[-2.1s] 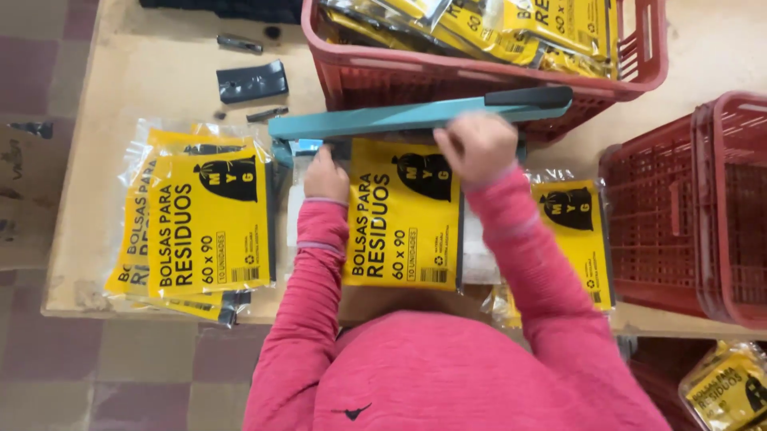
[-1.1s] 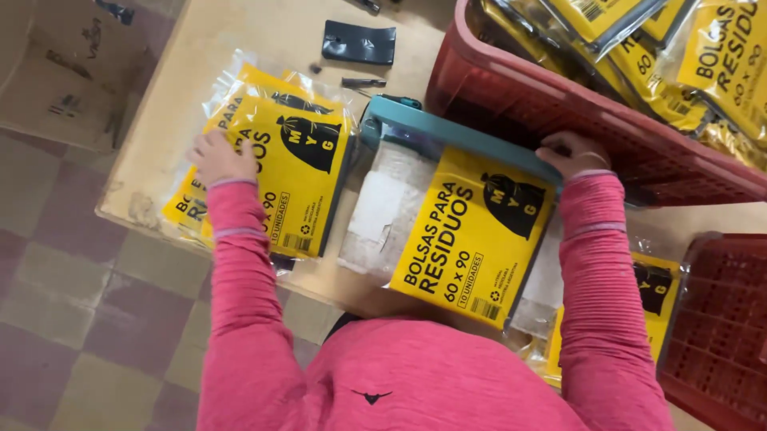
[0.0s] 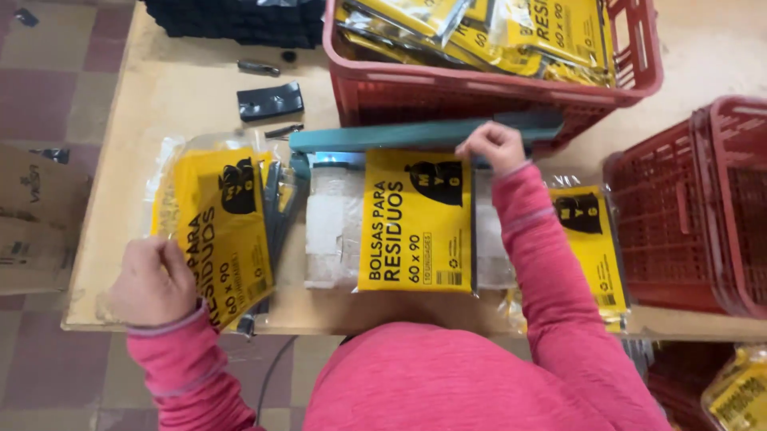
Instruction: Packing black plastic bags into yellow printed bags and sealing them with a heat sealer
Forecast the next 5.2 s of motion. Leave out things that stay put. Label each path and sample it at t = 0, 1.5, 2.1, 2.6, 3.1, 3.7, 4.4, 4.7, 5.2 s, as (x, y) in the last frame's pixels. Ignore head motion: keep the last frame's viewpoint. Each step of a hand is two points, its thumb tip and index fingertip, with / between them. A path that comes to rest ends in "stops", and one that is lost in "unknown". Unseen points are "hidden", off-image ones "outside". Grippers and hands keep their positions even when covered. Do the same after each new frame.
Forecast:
teal heat sealer arm: (425, 134) (420, 127) (417, 132) (407, 148) (407, 146) (419, 137) (428, 123) stops
yellow printed packet of bags: (222, 233) (412, 224) (415, 219) (414, 220) (414, 220) (414, 220) (429, 227) (542, 249) (565, 252)
yellow printed packet of bags: hidden (202, 211) (202, 211) (202, 211) (210, 211) (213, 210) (199, 190) (289, 195) (419, 241)
left hand: (166, 234)/(167, 254) (342, 184)/(341, 175) (343, 180)/(340, 170) (275, 186)/(272, 186) (161, 209)/(137, 227) (138, 214)/(139, 219) (130, 190)/(134, 202) (206, 224)/(215, 219) (350, 239)/(342, 240)
right hand: (466, 144)/(468, 149) (460, 162)/(473, 160) (448, 113)/(455, 113) (443, 137)/(450, 131) (445, 135)/(451, 129) (457, 118)/(460, 117) (477, 225)/(478, 225) (566, 244)/(577, 241) (464, 204)/(469, 202)

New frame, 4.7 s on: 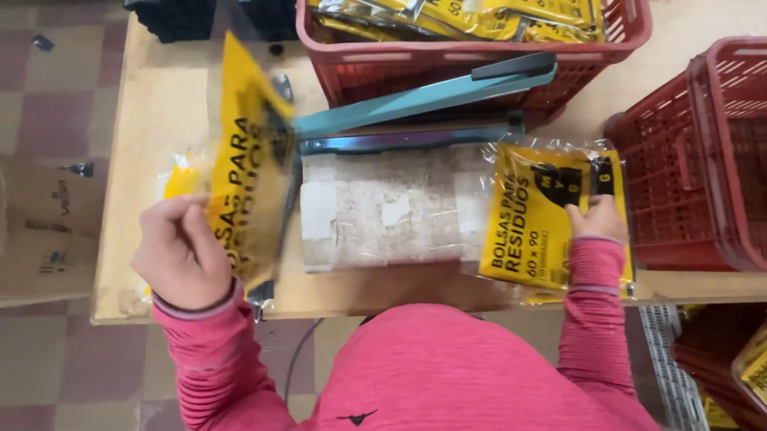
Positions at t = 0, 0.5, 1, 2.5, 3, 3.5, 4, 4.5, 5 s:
teal heat sealer arm: (422, 99) (422, 99) (422, 99) (398, 120) (400, 117) (403, 92) (398, 96) stops
yellow printed packet of bags: (542, 218) (567, 219) (567, 219) (567, 219) (567, 219) (567, 219) (567, 219) hidden hidden
yellow printed packet of bags: (252, 168) (412, 218) (401, 205) (400, 201) (397, 200) (399, 197) (468, 205) (560, 212) (562, 215)
yellow printed packet of bags: (210, 230) (210, 230) (210, 230) (210, 230) (210, 230) (210, 230) (210, 230) (214, 226) (198, 195)
left hand: (188, 205)/(198, 201) (347, 221)/(340, 222) (340, 156)/(343, 145) (369, 210)/(348, 210) (371, 203)/(351, 209) (369, 200)/(354, 201) (320, 211)/(315, 204) (153, 212)/(154, 217) (182, 195)/(178, 206)
right hand: (563, 210)/(575, 206) (461, 180)/(467, 177) (451, 131)/(459, 128) (433, 107)/(439, 104) (429, 102)/(438, 100) (432, 112)/(439, 107) (506, 202)/(522, 196) (576, 201)/(603, 183) (398, 226)/(399, 198)

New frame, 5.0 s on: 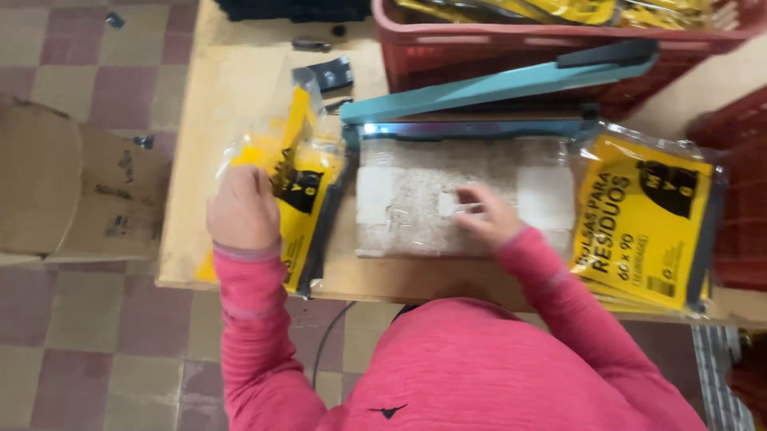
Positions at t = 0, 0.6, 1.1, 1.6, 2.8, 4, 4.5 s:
teal heat sealer arm: (497, 86) (497, 86) (497, 86) (463, 95) (459, 113) (476, 90) (476, 90)
yellow printed packet of bags: (273, 174) (468, 215) (462, 193) (461, 192) (467, 196) (589, 220) (640, 226)
yellow printed packet of bags: (294, 221) (294, 221) (294, 221) (294, 221) (271, 210) (404, 203) (462, 206)
left hand: (258, 172)/(254, 182) (406, 189)/(400, 191) (402, 140)/(400, 133) (397, 138)/(390, 134) (226, 188)/(215, 195) (295, 221)/(300, 221) (407, 170)/(397, 166)
right hand: (458, 218)/(460, 190) (525, 170)/(530, 165) (521, 124)/(534, 125) (505, 75)/(516, 75) (506, 99)/(516, 99) (632, 217)/(643, 219) (517, 150)/(526, 151)

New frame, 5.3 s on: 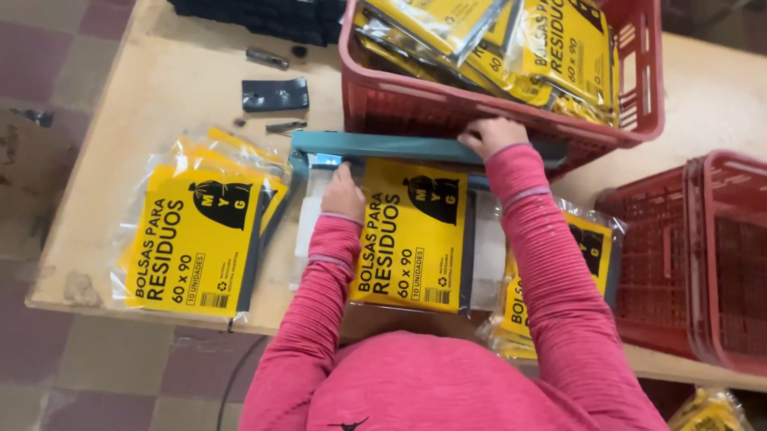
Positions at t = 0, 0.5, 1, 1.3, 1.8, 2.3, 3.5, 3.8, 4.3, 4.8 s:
teal heat sealer arm: (425, 148) (409, 160) (410, 160) (425, 157) (454, 137) (454, 137) (428, 142) (418, 152) (415, 156) (423, 158)
yellow printed packet of bags: (411, 235) (418, 241) (418, 241) (418, 241) (418, 234) (474, 251) (568, 268) stops
yellow printed packet of bags: (194, 242) (194, 242) (202, 242) (208, 238) (220, 252) (398, 243) (406, 225) (411, 230) stops
left hand: (352, 187)/(348, 163) (239, 191)/(229, 193) (126, 219)/(129, 219) (149, 208)/(145, 220) (150, 224)/(150, 236) (302, 246)/(306, 245) (352, 170)/(344, 165) (330, 167)/(320, 172) (166, 185)/(155, 190) (160, 185)/(162, 191)
right hand: (464, 135)/(467, 136) (460, 156)/(464, 151) (461, 157)/(466, 154) (463, 155)/(473, 151) (470, 205)/(487, 205) (523, 258)/(532, 245) (467, 124)/(473, 123) (454, 147)/(465, 143) (457, 152)/(469, 150) (453, 150)/(466, 151)

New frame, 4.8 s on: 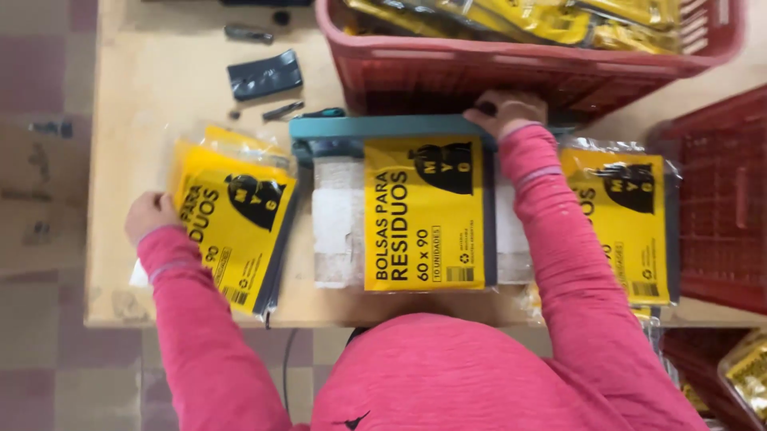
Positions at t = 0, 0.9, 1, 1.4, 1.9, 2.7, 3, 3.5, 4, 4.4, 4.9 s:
teal heat sealer arm: (429, 126) (450, 111) (450, 111) (450, 111) (446, 101) (416, 120) (418, 123) (426, 121) (422, 125) (431, 120) (467, 121)
yellow printed packet of bags: (427, 213) (421, 217) (431, 228) (578, 225) (595, 230) stops
yellow printed packet of bags: (230, 227) (271, 280) (329, 286) (448, 223) (432, 210) stops
yellow printed packet of bags: hidden (219, 227) (219, 227) (219, 227) (219, 227) (219, 227) (219, 227) (229, 224) (223, 227) (221, 230) (302, 291)
left hand: (165, 198)/(169, 203) (176, 291)/(186, 292) (214, 305)/(223, 298) (363, 187)/(365, 191) (354, 155)/(347, 149) (335, 182)/(323, 175) (197, 198)/(178, 197) (179, 199)/(165, 208) (156, 203)/(168, 211) (153, 209)/(151, 212) (194, 269)/(194, 267)
right hand: (462, 112)/(478, 108) (468, 208)/(474, 209) (483, 220)/(482, 222) (637, 218)/(657, 215) (489, 66)/(500, 66) (464, 104)/(479, 99) (468, 103)/(482, 97) (465, 107)/(487, 94) (471, 108)/(493, 99) (477, 106)/(490, 95) (464, 202)/(494, 182)

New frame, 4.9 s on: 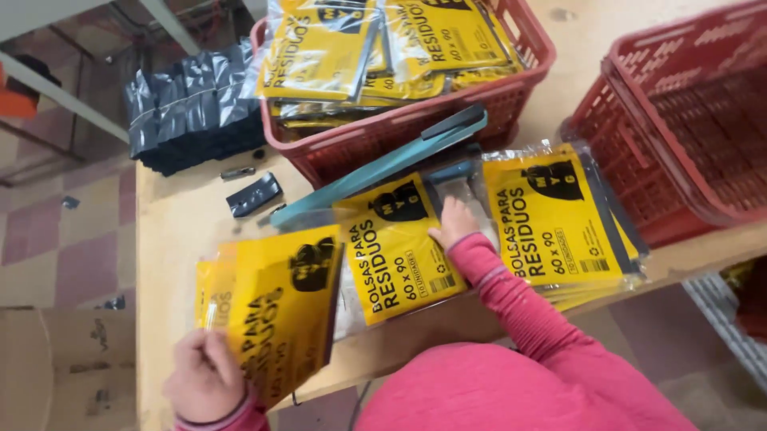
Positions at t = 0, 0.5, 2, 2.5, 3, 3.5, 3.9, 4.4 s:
teal heat sealer arm: (383, 168) (383, 168) (372, 183) (374, 179) (371, 178) (371, 163) stops
yellow printed packet of bags: (399, 249) (525, 219) (544, 212) (544, 212) (544, 212) (544, 212) hidden hidden
yellow printed packet of bags: (278, 311) (413, 251) (390, 244) (390, 244) (391, 245) (387, 242) (518, 206) (512, 240)
left hand: (208, 335)/(209, 336) (330, 245)/(333, 252) (301, 287)/(302, 296) (211, 318)/(193, 327) (397, 313)/(384, 278) (410, 297)/(413, 295) (494, 275)/(485, 252) (516, 180)/(492, 159)
right hand: (428, 233)/(446, 210) (548, 206)/(556, 199) (399, 158)/(412, 152) (400, 152)/(413, 150) (403, 152)/(406, 149) (425, 250)/(443, 227) (558, 217)/(567, 195) (577, 304)/(602, 302)

